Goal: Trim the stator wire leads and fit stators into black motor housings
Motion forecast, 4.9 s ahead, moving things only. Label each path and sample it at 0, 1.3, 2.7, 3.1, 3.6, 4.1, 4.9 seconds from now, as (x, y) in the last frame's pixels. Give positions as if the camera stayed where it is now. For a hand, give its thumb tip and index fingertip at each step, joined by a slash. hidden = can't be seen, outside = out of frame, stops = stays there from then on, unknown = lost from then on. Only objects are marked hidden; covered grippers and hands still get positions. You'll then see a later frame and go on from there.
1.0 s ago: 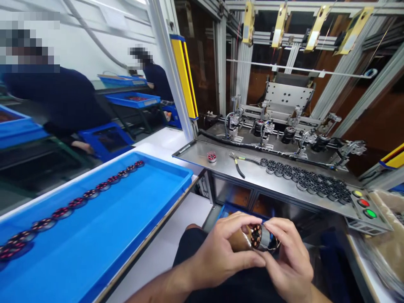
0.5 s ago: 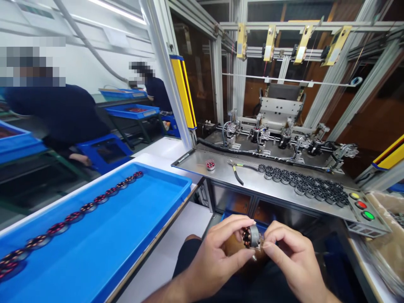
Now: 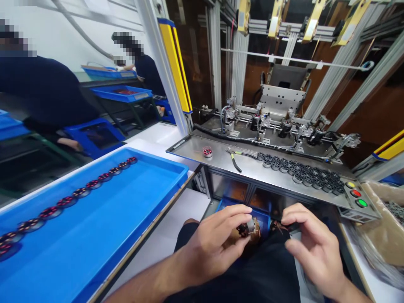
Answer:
stator with copper windings: (247, 227) (192, 209) (218, 208) (215, 210) (222, 215) (222, 221) (226, 229)
green-handled wire cutters: (234, 156) (232, 155) (253, 232) (240, 238) (237, 240) (241, 243) (243, 244)
left hand: (242, 237)/(252, 223) (192, 209)/(197, 202) (222, 218)/(221, 199) (218, 219)/(217, 200) (226, 224)/(227, 204) (219, 223)/(224, 213) (224, 233)/(229, 223)
right hand: (278, 238)/(281, 232) (228, 163)/(235, 153) (245, 252)/(240, 239) (241, 271)/(240, 238) (239, 261)/(237, 233) (251, 258)/(239, 230) (251, 259)/(241, 228)

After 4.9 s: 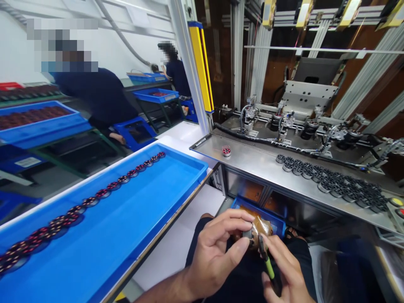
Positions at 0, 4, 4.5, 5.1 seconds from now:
stator with copper windings: (249, 237) (87, 210) stops
green-handled wire cutters: (266, 257) hidden (250, 155) (249, 153)
left hand: (246, 241)/(253, 232) (117, 211)/(116, 203) (163, 171)/(163, 163) (228, 152)/(229, 139)

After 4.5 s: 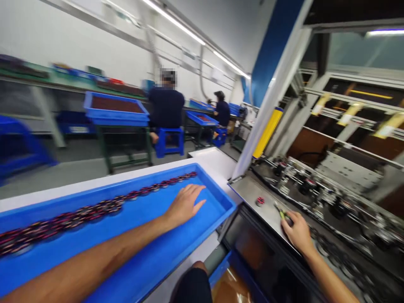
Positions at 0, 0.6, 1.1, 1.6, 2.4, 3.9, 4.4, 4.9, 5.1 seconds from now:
stator with red windings: (260, 201) (266, 202) outside outside outside outside outside outside outside
green-handled wire cutters: (283, 216) (289, 217) (296, 225) stops
left hand: (204, 202)/(207, 192) (269, 207)/(272, 193) outside outside outside outside outside outside outside
right hand: (286, 221)/(287, 216) (287, 219)/(288, 213) outside outside outside outside outside outside outside

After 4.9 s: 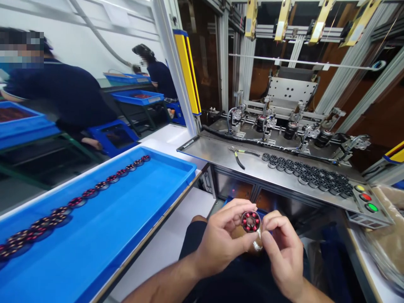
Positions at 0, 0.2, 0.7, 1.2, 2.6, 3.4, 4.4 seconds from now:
stator with red windings: (251, 222) (251, 227) (251, 229) (246, 223) (248, 226) (261, 231) (260, 224)
left hand: (257, 237)/(256, 211) (253, 236)/(256, 216) (254, 241)/(257, 217) (253, 238)/(252, 211) (253, 241)/(252, 216) (267, 260)/(265, 222) (250, 227)/(260, 219)
right hand: (262, 231)/(265, 235) (261, 228)/(263, 235) (262, 230)/(265, 229) (260, 234)/(261, 236) (262, 244)/(258, 242) (273, 243)/(269, 245) (277, 228)/(271, 233)

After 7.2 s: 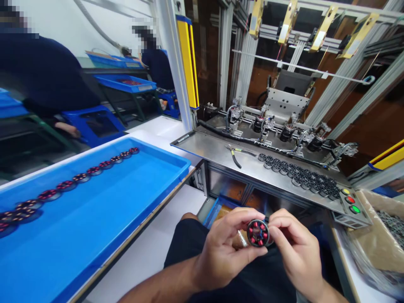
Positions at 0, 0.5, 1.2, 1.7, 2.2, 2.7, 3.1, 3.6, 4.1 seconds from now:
stator with red windings: (258, 233) (256, 233) (260, 215) (253, 235) (254, 235) (258, 224) (255, 224) (256, 224) (251, 213)
left hand: (263, 255)/(257, 219) (254, 249)/(254, 218) (248, 208)/(262, 211) (248, 208)/(268, 255) (238, 201)/(259, 218) (247, 242)/(251, 205) (253, 226)/(268, 224) (255, 240)/(261, 216) (249, 228)/(248, 209)
right hand: (271, 227)/(269, 239) (267, 223)/(265, 237) (278, 217)/(273, 224) (273, 226)/(266, 235) (273, 221)/(269, 234) (279, 216)/(276, 229) (277, 221)/(274, 233) (277, 221)/(272, 229) (254, 232)/(248, 251)

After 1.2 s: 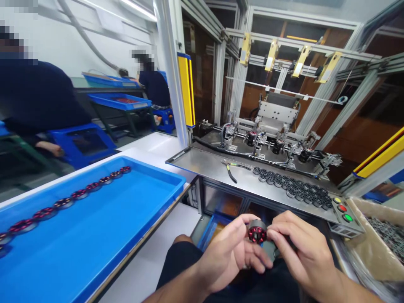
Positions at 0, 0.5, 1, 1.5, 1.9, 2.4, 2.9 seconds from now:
stator with red windings: (256, 231) (251, 252) (252, 253) (255, 241) (252, 241) (253, 241) (248, 230)
left hand: (245, 225)/(259, 227) (245, 225)/(267, 273) (236, 219)/(256, 234) (245, 260)/(248, 221) (251, 243)/(265, 240) (253, 257)/(258, 232) (247, 246)/(245, 226)
right hand: (273, 232)/(269, 239) (269, 241)/(262, 251) (269, 237)/(266, 250) (274, 230)/(272, 244) (272, 236)/(270, 249) (272, 236)/(268, 245) (252, 249)/(247, 271)

